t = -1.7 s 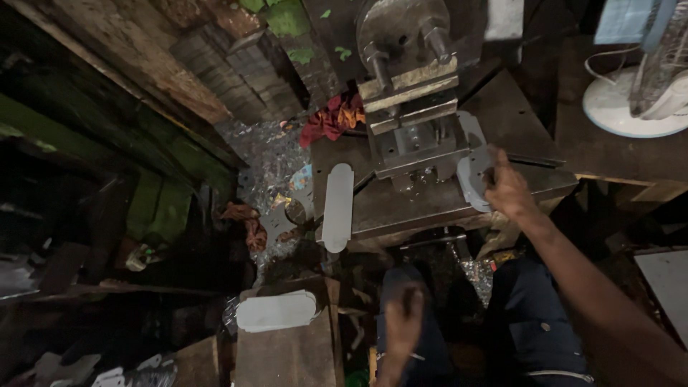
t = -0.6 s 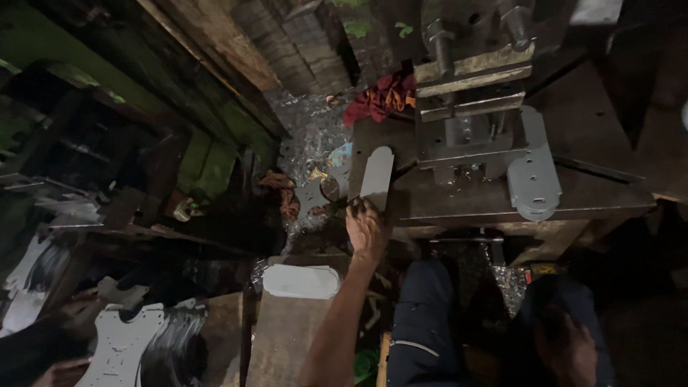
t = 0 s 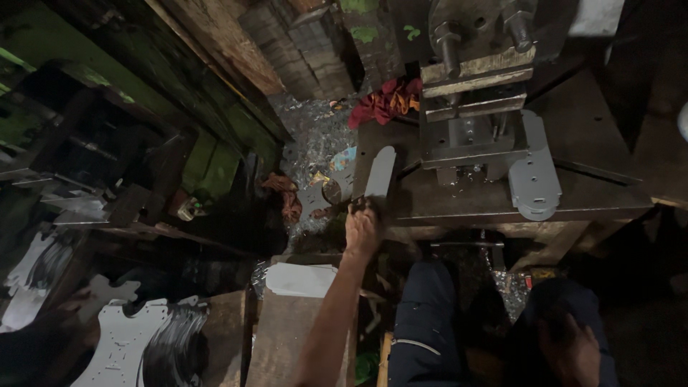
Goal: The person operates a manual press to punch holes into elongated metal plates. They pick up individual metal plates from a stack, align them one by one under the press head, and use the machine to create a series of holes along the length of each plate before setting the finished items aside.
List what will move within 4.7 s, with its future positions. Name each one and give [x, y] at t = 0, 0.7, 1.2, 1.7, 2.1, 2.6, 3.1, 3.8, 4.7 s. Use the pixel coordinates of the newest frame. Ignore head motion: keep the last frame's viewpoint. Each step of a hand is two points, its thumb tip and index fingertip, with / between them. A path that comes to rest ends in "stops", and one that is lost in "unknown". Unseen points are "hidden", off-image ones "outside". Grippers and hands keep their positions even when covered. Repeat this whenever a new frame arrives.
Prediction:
elongated gray metal plate: [377, 183] [445, 173] [476, 140] [486, 140] [481, 143] [493, 148] [474, 152] [490, 293] [498, 296]
elongated gray metal plate: hidden [392, 188] [392, 188] [392, 188] [392, 188] [392, 188] [362, 180] [482, 138] [482, 142]
left hand: [375, 219]/[369, 209] [426, 197]/[427, 190] [465, 172]/[473, 173] [481, 166]/[484, 165] [475, 166]/[478, 168] [440, 212]/[414, 188] [369, 222]/[367, 216] [470, 168]/[470, 164] [472, 166]/[473, 163]
right hand: [539, 321]/[550, 307] [538, 322]/[554, 308] [540, 323]/[552, 310] [509, 332]/[522, 312] [508, 338]/[518, 318] [517, 275]/[510, 274] [485, 168]/[477, 174] [513, 344]/[519, 324] [528, 329]/[530, 324]

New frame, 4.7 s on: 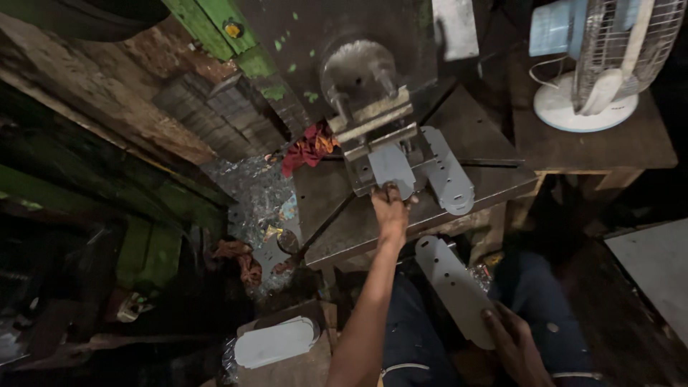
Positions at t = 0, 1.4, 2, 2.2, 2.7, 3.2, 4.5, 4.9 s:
elongated gray metal plate: [457, 291] [362, 232] [394, 157] [392, 160] [394, 161] [394, 163] [459, 272] [463, 274]
elongated gray metal plate: [389, 164] [395, 179] [464, 286] [463, 284] [470, 280] [470, 271] [389, 162] [394, 158]
left hand: [393, 184]/[394, 181] [353, 271]/[366, 269] [392, 178]/[404, 184] [392, 180]/[404, 186] [391, 177]/[403, 184] [380, 241]/[394, 243] [384, 185]/[393, 186] [394, 180]/[405, 183]
right hand: [490, 313]/[492, 307] [414, 198]/[412, 201] [492, 323]/[495, 300] [493, 309]/[495, 303] [500, 304]/[495, 296] [520, 271]/[523, 254] [485, 296]/[482, 286] [492, 297]/[484, 289]

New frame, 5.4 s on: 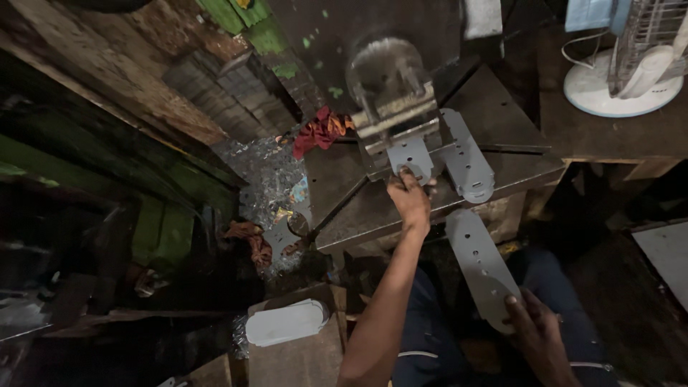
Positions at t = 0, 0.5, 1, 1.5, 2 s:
elongated gray metal plate: [482, 269] [484, 267] [473, 244] [442, 240] [438, 239]
elongated gray metal plate: [407, 151] [410, 151] [396, 209] [422, 250] [428, 249]
left hand: [405, 166]/[415, 169] [406, 169]/[417, 171] [391, 245]/[403, 245] [425, 291]/[422, 285] [448, 298]/[445, 296]
right hand: [510, 294]/[506, 293] [516, 297]/[521, 294] [506, 279]/[497, 271] [458, 268]/[457, 267] [440, 259]/[452, 250]

